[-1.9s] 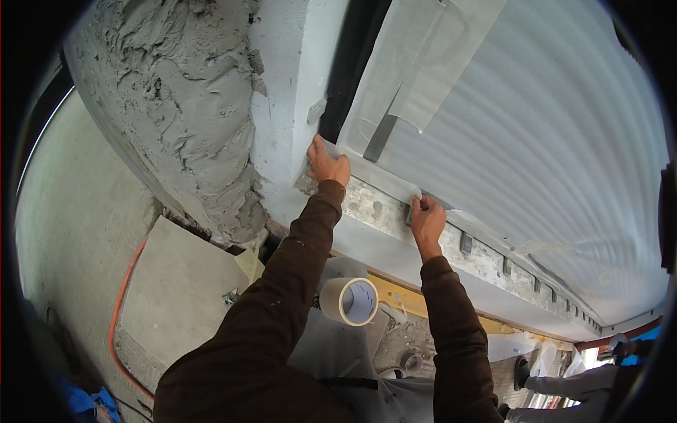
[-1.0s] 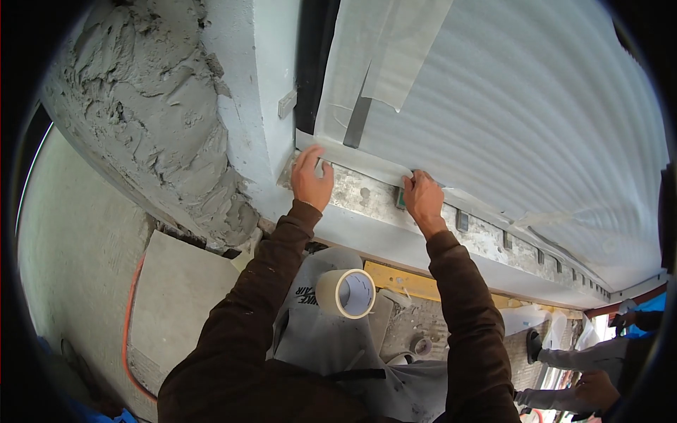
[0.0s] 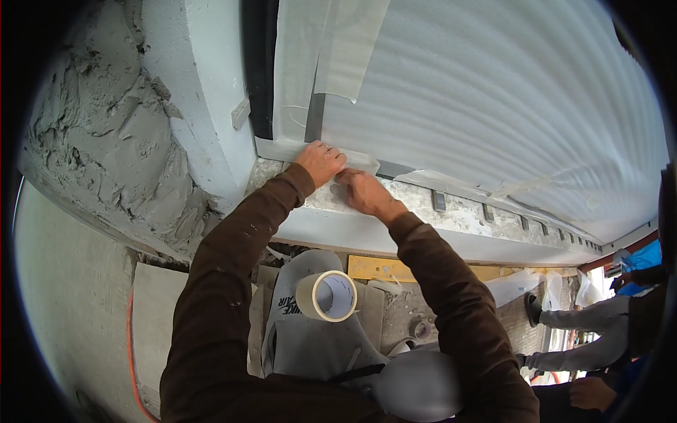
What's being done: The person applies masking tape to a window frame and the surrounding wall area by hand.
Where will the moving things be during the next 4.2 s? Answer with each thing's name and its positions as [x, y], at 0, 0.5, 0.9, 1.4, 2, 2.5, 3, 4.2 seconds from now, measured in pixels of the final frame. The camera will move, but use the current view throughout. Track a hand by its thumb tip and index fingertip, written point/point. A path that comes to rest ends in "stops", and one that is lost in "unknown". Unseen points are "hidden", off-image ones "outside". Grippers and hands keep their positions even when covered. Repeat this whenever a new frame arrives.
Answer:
left hand: [344, 170]/[334, 164] [346, 173]/[340, 163] [368, 171]/[385, 165] [347, 184]/[348, 160] [352, 185]/[322, 151] [325, 170]/[321, 167] [322, 159]/[317, 158] [274, 143]/[271, 146]
right hand: [349, 187]/[341, 182] [388, 220]/[385, 217] [406, 315]/[405, 307] [408, 316]/[411, 303] [406, 318]/[410, 302] [401, 249]/[399, 244] [373, 168]/[367, 171] [297, 149]/[298, 145]

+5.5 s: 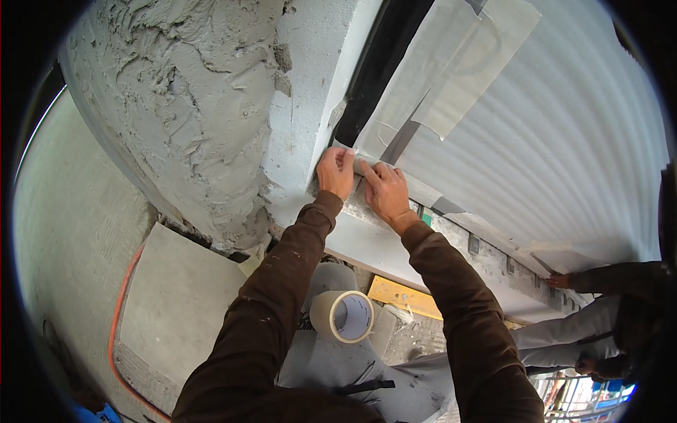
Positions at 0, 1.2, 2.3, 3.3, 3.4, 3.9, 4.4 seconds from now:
roll of cream masking tape: [343, 316] [343, 316] [343, 316] [351, 294] [354, 293] [336, 290] [322, 289]
left hand: [354, 154]/[346, 156] [360, 155]/[346, 156] [425, 228]/[421, 222] [401, 322]/[406, 296] [408, 319]/[415, 293] [397, 302]/[394, 296] [377, 295]/[368, 299]
right hand: [369, 178]/[364, 156] [389, 214]/[376, 183] [416, 330]/[420, 317] [432, 307]/[432, 301] [442, 288]/[443, 278] [441, 229]/[468, 212] [438, 227]/[466, 220]

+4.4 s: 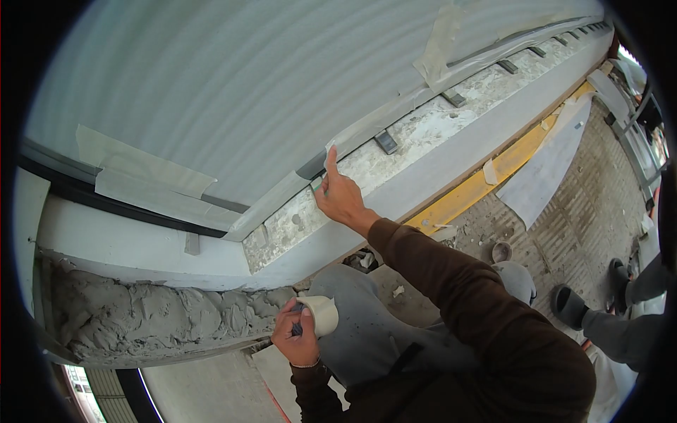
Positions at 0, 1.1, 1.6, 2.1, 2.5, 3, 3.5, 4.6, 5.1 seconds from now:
roll of cream masking tape: [315, 316] [312, 263] [305, 271] [300, 268] [295, 266] [289, 263] [341, 283] [324, 284] [331, 281]
short strip of masking tape: hidden hidden hidden hidden hidden [274, 232] [315, 184] [311, 203] [304, 206]
left hand: [307, 312]/[305, 319] [318, 287]/[307, 277] [308, 280]/[280, 268] [278, 262]/[271, 253] [305, 245]/[300, 247] [266, 234]/[271, 239] [358, 312]/[350, 278] [333, 296]/[313, 266] [344, 303]/[317, 264]
right hand: [321, 192]/[338, 150] [288, 255]/[289, 252] [290, 253]/[283, 240] [317, 212]/[320, 194] [313, 250]/[313, 236] [277, 245]/[283, 242] [321, 183]/[299, 158] [326, 208]/[291, 173] [323, 211]/[285, 181]

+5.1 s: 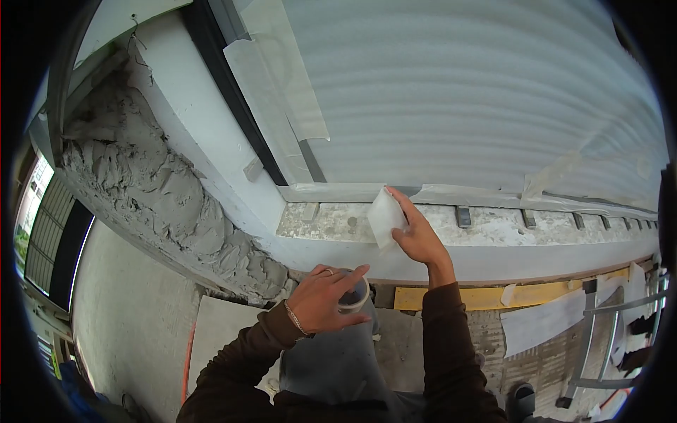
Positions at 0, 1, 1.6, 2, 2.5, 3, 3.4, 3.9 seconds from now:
roll of cream masking tape: [348, 291] [336, 293] [345, 297] [331, 296] stops
short strip of masking tape: [386, 218] [399, 215] [430, 210] [402, 220] [386, 216] [422, 202] [401, 204] [394, 213]
left hand: [364, 315]/[368, 269] [332, 326]/[335, 307] [368, 322]/[366, 295] [392, 203]/[378, 184] [383, 204]/[378, 200] [372, 201]/[366, 196] [398, 210]/[386, 193] [373, 213]/[375, 202]
right hand: [396, 233]/[388, 188] [407, 230]/[405, 189] [434, 222]/[439, 184] [410, 230]/[403, 187] [387, 228]/[413, 191] [433, 193]/[435, 194] [395, 204]/[416, 203] [407, 206]/[413, 202]

